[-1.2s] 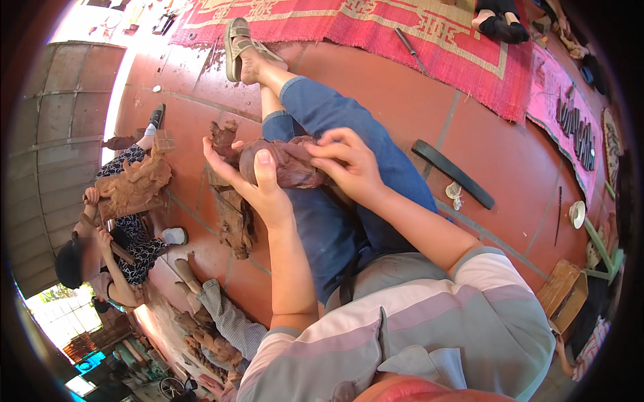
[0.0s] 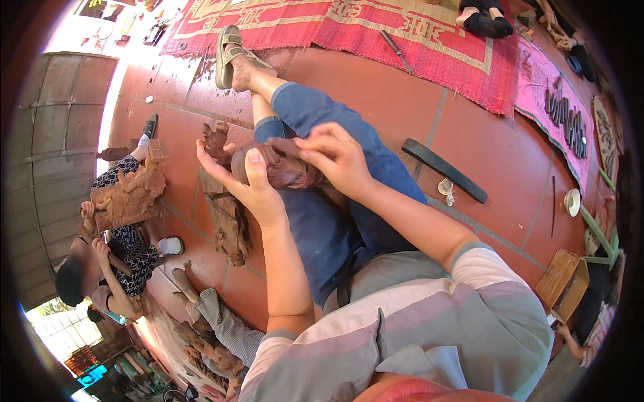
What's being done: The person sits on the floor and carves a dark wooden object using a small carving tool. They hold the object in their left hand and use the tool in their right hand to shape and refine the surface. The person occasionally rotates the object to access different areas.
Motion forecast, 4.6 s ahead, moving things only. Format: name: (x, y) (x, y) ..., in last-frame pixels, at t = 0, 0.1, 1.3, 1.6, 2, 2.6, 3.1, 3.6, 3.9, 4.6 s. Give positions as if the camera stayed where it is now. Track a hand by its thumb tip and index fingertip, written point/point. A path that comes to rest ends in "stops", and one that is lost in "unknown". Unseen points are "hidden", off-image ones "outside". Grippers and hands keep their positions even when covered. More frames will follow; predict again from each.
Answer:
small flat reddish-brown tool: (288, 147) (275, 140) (314, 145) (289, 139) (280, 142) (304, 146) (318, 148) (318, 158) (368, 133) (289, 140)
left hand: (248, 150)/(199, 142) (252, 153)/(206, 145) (253, 151)/(207, 143) (250, 154)/(202, 146) (251, 148)/(204, 142) (253, 141)/(204, 137) (254, 146)/(204, 138) (254, 144)/(204, 137) (260, 142)/(202, 137) (259, 141)/(209, 136)
right hand: (304, 156)/(300, 145) (297, 153)/(294, 142) (328, 158)/(323, 146) (305, 154)/(301, 142) (300, 156)/(296, 143) (323, 149)/(321, 140) (329, 157)/(328, 150) (333, 173)/(331, 160) (376, 149)/(370, 131) (308, 154)/(299, 138)

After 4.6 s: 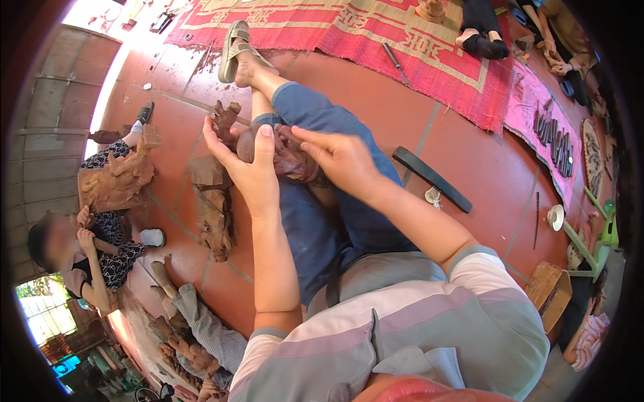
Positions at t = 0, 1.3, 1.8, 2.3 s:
small flat reddish-brown tool: (290, 134) (293, 147) (291, 147) hidden
left hand: (264, 128)/(213, 120) (261, 129)/(213, 120) (261, 133)/(211, 125) (243, 129)/(204, 120)
right hand: (307, 149)/(299, 133) (312, 161)/(306, 149) (301, 163)/(296, 152) (298, 163)/(294, 150)

